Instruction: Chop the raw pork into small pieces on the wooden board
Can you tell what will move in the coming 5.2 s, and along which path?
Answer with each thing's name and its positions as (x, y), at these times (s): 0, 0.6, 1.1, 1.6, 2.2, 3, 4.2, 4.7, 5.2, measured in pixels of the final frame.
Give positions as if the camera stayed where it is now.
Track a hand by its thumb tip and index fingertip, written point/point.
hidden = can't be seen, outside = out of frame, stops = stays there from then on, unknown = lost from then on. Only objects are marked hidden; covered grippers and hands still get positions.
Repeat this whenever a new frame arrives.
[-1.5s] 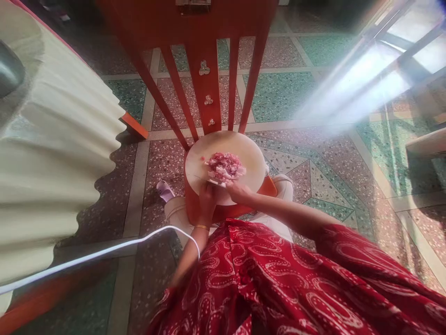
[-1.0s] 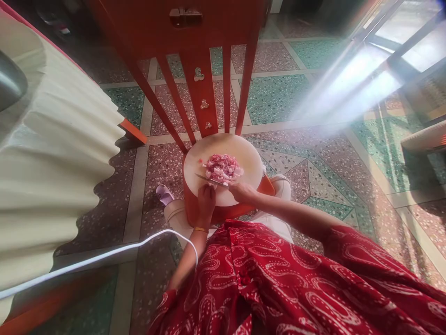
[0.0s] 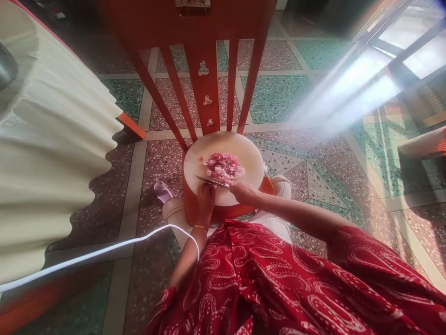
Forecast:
steel cleaver with black handle: (205, 179) (214, 180) (203, 181) (207, 182) (212, 183) hidden (207, 176) (218, 181) (206, 178)

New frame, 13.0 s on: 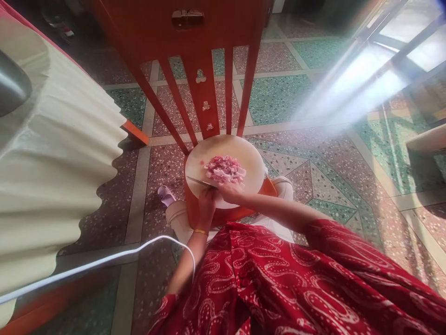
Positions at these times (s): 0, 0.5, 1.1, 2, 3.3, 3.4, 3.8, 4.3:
steel cleaver with black handle: (203, 182) (230, 174) (233, 181) (232, 176) (241, 155) (241, 157) (245, 160) (228, 162)
left hand: (214, 193)/(216, 191) (207, 181)/(209, 178) (210, 171)/(212, 171) (227, 160)/(227, 158) (224, 169)/(226, 165) (222, 167)/(222, 160) (210, 183)/(208, 177) (213, 188)/(213, 183)
right hand: (219, 191)/(217, 190) (246, 182)/(243, 180) (248, 171)/(246, 173) (245, 161)/(241, 163) (253, 170)/(251, 171) (249, 171)/(248, 171) (261, 185)/(255, 177) (245, 183)/(238, 169)

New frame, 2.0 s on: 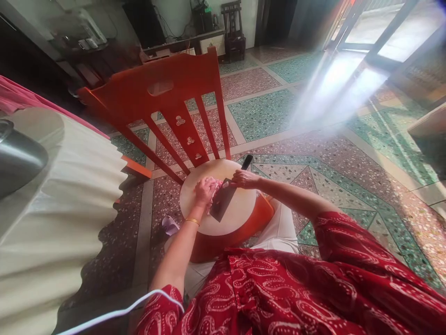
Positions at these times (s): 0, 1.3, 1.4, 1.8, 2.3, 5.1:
steel cleaver with black handle: (223, 200) (230, 178) (230, 180) (234, 182) (216, 188) (210, 188)
pile of raw pork pieces: (213, 188) (219, 192) (219, 194) (215, 197) stops
left hand: (217, 185)/(218, 183) (216, 194)/(218, 189) (214, 192)/(214, 185) (204, 211)/(202, 205) (206, 216)/(207, 209) (203, 217)/(205, 214)
right hand: (232, 184)/(231, 186) (243, 191)/(243, 192) (240, 193)/(240, 192) (254, 205)/(247, 198) (235, 206)/(227, 193) (228, 204)/(222, 192)

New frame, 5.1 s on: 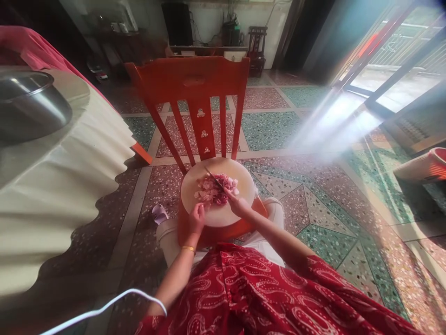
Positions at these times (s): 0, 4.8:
steel cleaver with black handle: (215, 180) (230, 188)
left hand: (201, 207)/(203, 205) (160, 195)/(163, 195)
right hand: (228, 197)/(224, 186) (229, 204)/(230, 203)

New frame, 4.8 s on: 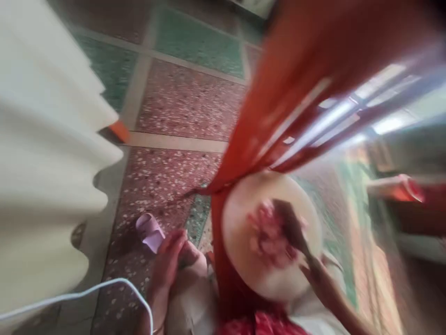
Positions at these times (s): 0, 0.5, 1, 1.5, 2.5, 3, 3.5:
steel cleaver with black handle: (291, 226) (358, 219) (346, 229) (294, 235) (347, 235) (350, 234) (331, 248)
left hand: (184, 240)/(185, 235) (282, 263)/(281, 250) (245, 273)/(247, 258) (220, 201)/(222, 194) (276, 286)/(271, 268) (270, 275)/(268, 260) (266, 265)/(262, 253)
right hand: (298, 257)/(297, 254) (381, 304)/(371, 266) (357, 290)/(347, 257) (322, 277)/(308, 255) (355, 281)/(354, 253) (356, 279)/(352, 248) (347, 276)/(338, 247)

